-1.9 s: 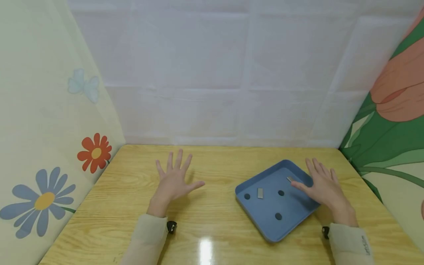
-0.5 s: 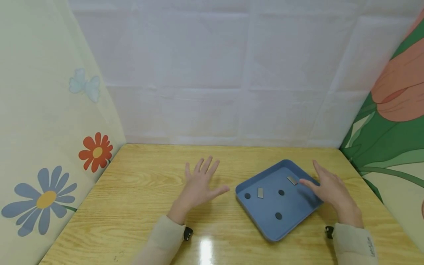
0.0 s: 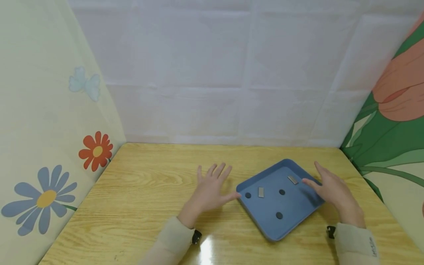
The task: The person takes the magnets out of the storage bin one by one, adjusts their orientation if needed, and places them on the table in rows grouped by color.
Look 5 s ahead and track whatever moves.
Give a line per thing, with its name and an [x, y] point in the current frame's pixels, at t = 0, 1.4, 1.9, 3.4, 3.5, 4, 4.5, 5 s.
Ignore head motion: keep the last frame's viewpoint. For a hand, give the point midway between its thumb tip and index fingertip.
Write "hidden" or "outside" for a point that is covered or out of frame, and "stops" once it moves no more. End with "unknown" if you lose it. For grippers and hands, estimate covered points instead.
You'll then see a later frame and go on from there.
blue plastic tray: [280, 199] [280, 199] [280, 198] [280, 192] [280, 191] [281, 188] [282, 185] [282, 184]
silver rectangular magnet: [261, 192] [261, 192] [261, 192] [260, 186] [260, 184] [260, 180] [261, 177] [262, 175]
left hand: [229, 180] [238, 190] [239, 191] [237, 181] [236, 179] [236, 173] [236, 168] [235, 166]
right hand: [301, 170] [304, 179] [307, 179] [310, 181] stops

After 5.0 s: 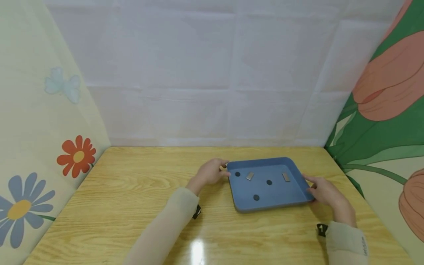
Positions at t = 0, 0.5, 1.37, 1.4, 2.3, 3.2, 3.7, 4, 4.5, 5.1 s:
left hand: [223, 167] [228, 176] [232, 189] [232, 189] [231, 183] [236, 174] [244, 166] [245, 167] [245, 170] [243, 174]

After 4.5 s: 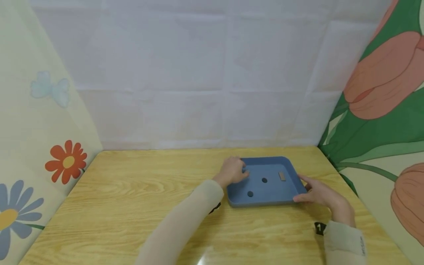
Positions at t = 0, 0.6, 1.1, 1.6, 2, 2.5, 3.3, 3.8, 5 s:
silver rectangular magnet: hidden hidden [249, 173] [250, 175] [252, 174] [255, 168] [240, 159] [225, 157] [190, 171]
left hand: [240, 171] [238, 175] [242, 175] [242, 177] [244, 175] [247, 168] [232, 161] [217, 159] [182, 174]

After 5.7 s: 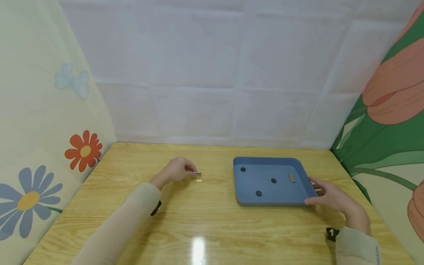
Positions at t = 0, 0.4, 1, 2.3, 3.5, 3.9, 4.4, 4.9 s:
left hand: [189, 175] [185, 176] [184, 175] [204, 165] [246, 167] [261, 169] [275, 171] [281, 173]

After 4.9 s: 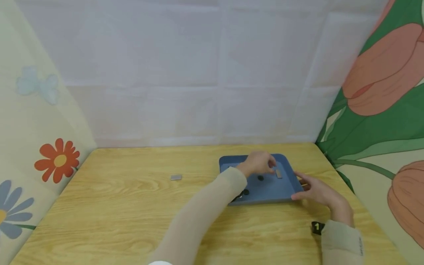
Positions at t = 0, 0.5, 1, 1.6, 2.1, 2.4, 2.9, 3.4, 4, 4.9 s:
silver rectangular magnet: [278, 174] [278, 174] [278, 174] [280, 178] [281, 178] [282, 174] [275, 162] [260, 154] [239, 150] [211, 157]
left hand: [268, 170] [272, 171] [274, 172] [272, 178] [272, 178] [272, 174] [266, 164] [252, 155] [230, 152] [203, 160]

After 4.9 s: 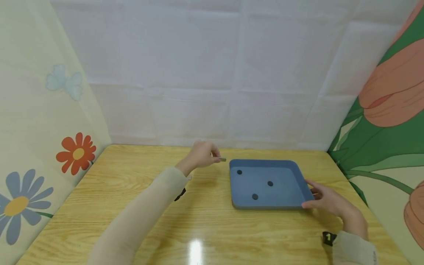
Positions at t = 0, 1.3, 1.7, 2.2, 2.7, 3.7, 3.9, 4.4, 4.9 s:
silver rectangular magnet: [221, 159] [219, 177] stops
left hand: [213, 161] [211, 179] [211, 179] [209, 179] [208, 179] [214, 167] [217, 165] [226, 165] [235, 171]

